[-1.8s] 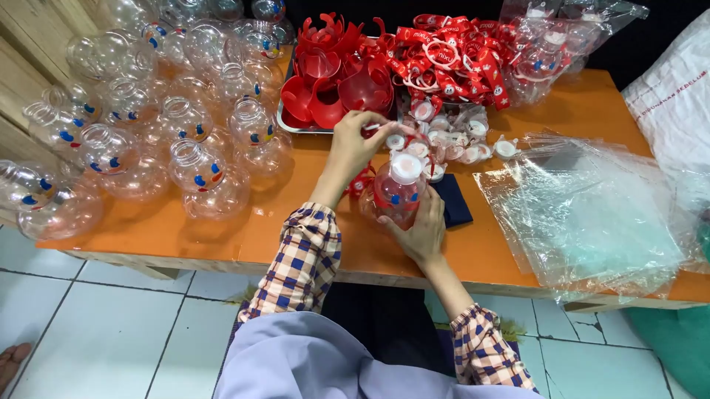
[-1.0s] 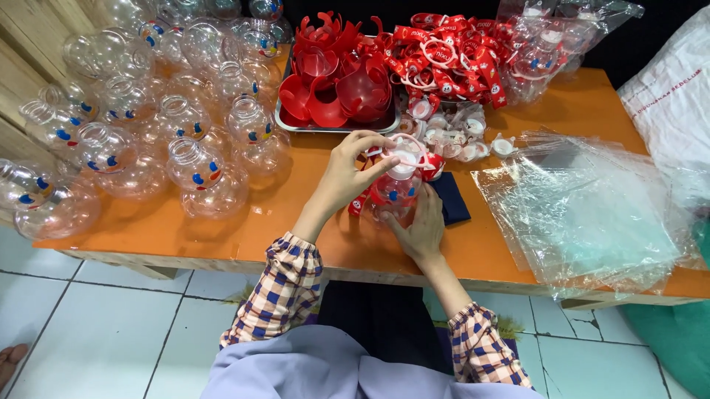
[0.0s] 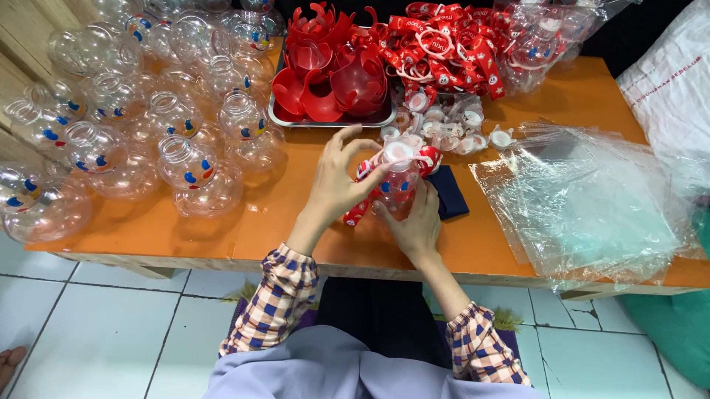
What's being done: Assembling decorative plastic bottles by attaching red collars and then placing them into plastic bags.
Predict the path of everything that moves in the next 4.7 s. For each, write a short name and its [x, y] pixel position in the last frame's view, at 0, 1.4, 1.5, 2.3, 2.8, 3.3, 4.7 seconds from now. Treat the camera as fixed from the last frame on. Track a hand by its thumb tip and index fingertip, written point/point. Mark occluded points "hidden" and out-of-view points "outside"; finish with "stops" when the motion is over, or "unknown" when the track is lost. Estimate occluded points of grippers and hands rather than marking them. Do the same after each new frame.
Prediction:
red lanyard with pink collar ring: [390, 166] [395, 177] [393, 178] [392, 180] [390, 178] [389, 182] [384, 180]
left hand: [387, 168]/[379, 148] [378, 162]/[373, 141] [373, 164]/[368, 146] [376, 164]/[366, 170] [369, 166]/[366, 172] [369, 170]/[365, 178] [360, 169]/[358, 185]
right hand: [374, 205]/[416, 175] [412, 198]/[431, 185] [429, 186]/[440, 177] [416, 151]/[411, 158] [401, 154]/[406, 161] [397, 145]/[400, 160] [405, 175]/[408, 174]

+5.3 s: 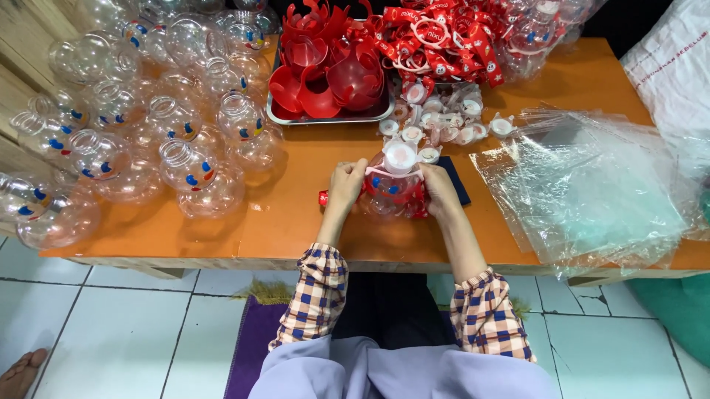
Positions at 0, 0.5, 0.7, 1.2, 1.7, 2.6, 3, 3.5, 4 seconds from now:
red lanyard with pink collar ring: [392, 178] [391, 179] [391, 182] [394, 179] [395, 179] [398, 191] [401, 193] [397, 193] [396, 196]
left hand: [366, 163]/[364, 185] [362, 168]/[367, 147] [386, 200]/[379, 161] [393, 202]/[381, 149] [410, 199]/[377, 156] [416, 204]/[393, 151] [414, 217]/[388, 146] [376, 200]/[380, 177] [381, 196]/[384, 186]
right hand: [403, 173]/[406, 175] [418, 171]/[413, 157] [411, 193]/[411, 161] [412, 188]/[415, 160] [421, 169]/[418, 163] [427, 207]/[431, 208] [415, 208]/[426, 197] [404, 211]/[426, 170] [387, 206]/[415, 155]

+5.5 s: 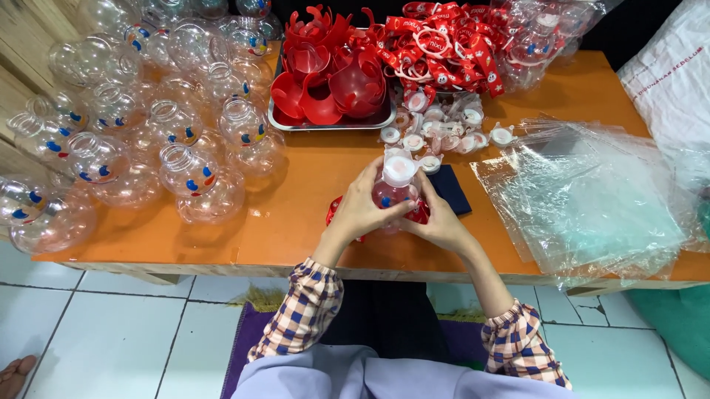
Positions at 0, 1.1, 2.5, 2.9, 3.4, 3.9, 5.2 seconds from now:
red lanyard with pink collar ring: [397, 212] [407, 214] [411, 219] [416, 215] [384, 214] [378, 215] [378, 213]
left hand: [412, 208]/[388, 156] [415, 220]/[388, 162] [415, 226]/[390, 165] [414, 227]/[391, 166] [375, 225]/[375, 188] [374, 216]/[361, 216] [386, 232]/[374, 170]
right hand: [393, 224]/[415, 166] [435, 213]/[441, 211] [418, 211]/[425, 230] [446, 175]/[434, 161] [403, 198]/[403, 170] [385, 200]/[391, 171] [372, 187]/[385, 170]

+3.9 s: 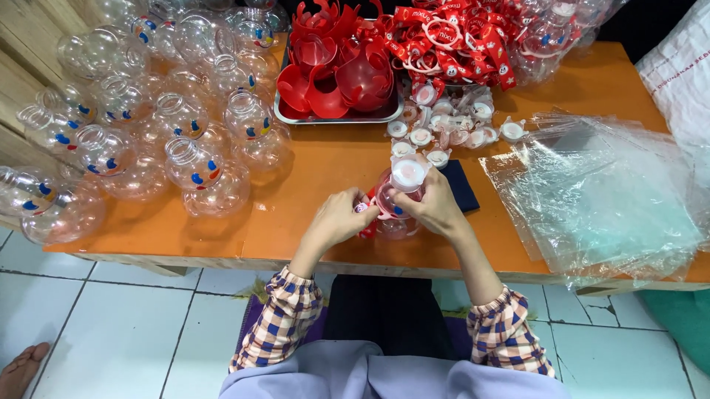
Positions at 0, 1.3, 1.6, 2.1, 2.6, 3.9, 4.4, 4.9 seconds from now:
clear bear-shaped bottle with white crown cap: [401, 201] [395, 198] [401, 199] [399, 201] [389, 193] [336, 129] stops
red lanyard with pink collar ring: [383, 211] [383, 209] [389, 211] [395, 214] [389, 204] [344, 143] stops
clear plastic bag: hidden hidden hidden hidden hidden hidden [588, 205] [562, 217]
left hand: [378, 211]/[366, 211] [391, 228]/[379, 164] [404, 225]/[386, 183] [400, 227]/[381, 189] [394, 217]/[374, 182] [344, 152]/[313, 134] [345, 157]/[307, 132] [341, 171]/[320, 148]
right hand: [390, 195]/[397, 166] [376, 182]/[391, 164] [394, 187]/[397, 170] [406, 221]/[403, 174] [398, 212]/[410, 174] [433, 199]/[438, 197] [502, 194]/[504, 187] [514, 196]/[519, 190]

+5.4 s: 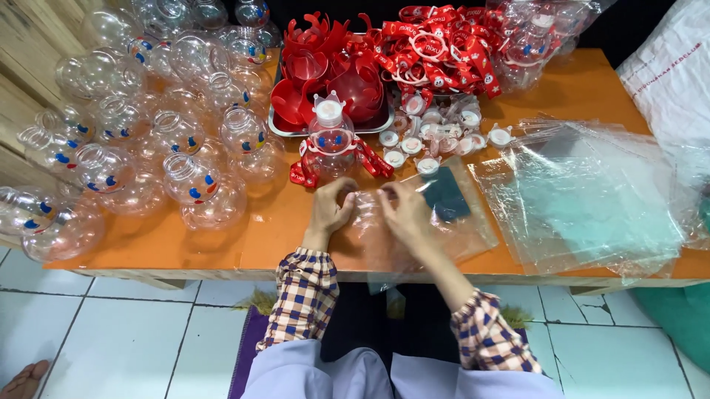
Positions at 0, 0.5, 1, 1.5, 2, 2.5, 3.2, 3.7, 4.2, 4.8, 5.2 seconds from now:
clear plastic bag: [419, 225] [412, 233] [402, 241] [383, 241] [379, 234] [378, 234] [378, 234] [378, 234] [376, 232] stops
folded navy cloth: [445, 194] [445, 194] [445, 194] [445, 194] [444, 190] [530, 122] [429, 118] stops
white crown bottle cap: [427, 166] [427, 166] [427, 166] [427, 166] [427, 166] [427, 166] [428, 166] [398, 141] stops
left hand: [355, 196]/[359, 188] [358, 199]/[362, 184] [349, 208]/[349, 191] [332, 195]/[316, 188] [363, 229]/[348, 203] [359, 224]/[345, 202] [356, 223]/[344, 202] [355, 223]/[343, 202] [354, 223]/[343, 200] [400, 221]/[384, 199] [397, 223]/[383, 200]
right hand: [378, 193]/[380, 191] [434, 182]/[431, 179] [446, 202]/[452, 184] [440, 203]/[437, 190] [450, 218]/[441, 194] [535, 137]/[529, 140] [415, 174]/[428, 161] [402, 159]/[404, 146] [401, 218]/[403, 194] [405, 210]/[414, 188] [419, 204]/[428, 204]

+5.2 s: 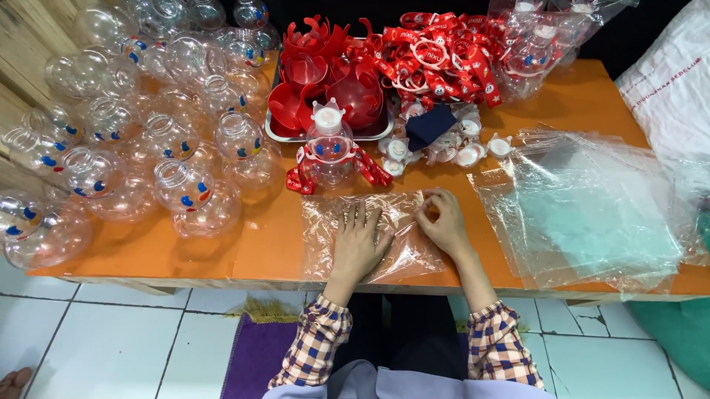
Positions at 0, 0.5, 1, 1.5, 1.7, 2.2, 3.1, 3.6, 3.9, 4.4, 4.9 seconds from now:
clear bear-shaped bottle with white crown cap: [330, 147] [330, 147] [330, 147] [330, 147] [330, 147] [330, 147] [330, 147] [329, 146] [329, 148] [339, 150] [381, 176]
red lanyard with pink collar ring: [333, 161] [333, 161] [333, 161] [333, 161] [333, 161] [333, 161] [333, 161] [332, 160] [332, 159] [339, 156] [398, 194]
left hand: [396, 233]/[381, 209] [392, 235]/[379, 212] [393, 234]/[379, 210] [393, 235]/[378, 210] [393, 235]/[378, 211] [390, 227]/[378, 202] [370, 223]/[337, 184] [356, 178]/[309, 167] [356, 181]/[302, 162] [373, 179]/[315, 160] [372, 222]/[363, 183]
right hand: [418, 212]/[426, 213] [444, 199]/[444, 203] [420, 225]/[443, 229] [436, 236]/[438, 241] [454, 233]/[452, 241] [427, 248]/[433, 218] [415, 266]/[421, 233] [412, 267]/[419, 233] [412, 266]/[418, 234] [420, 255]/[421, 231] [383, 245]/[414, 164]

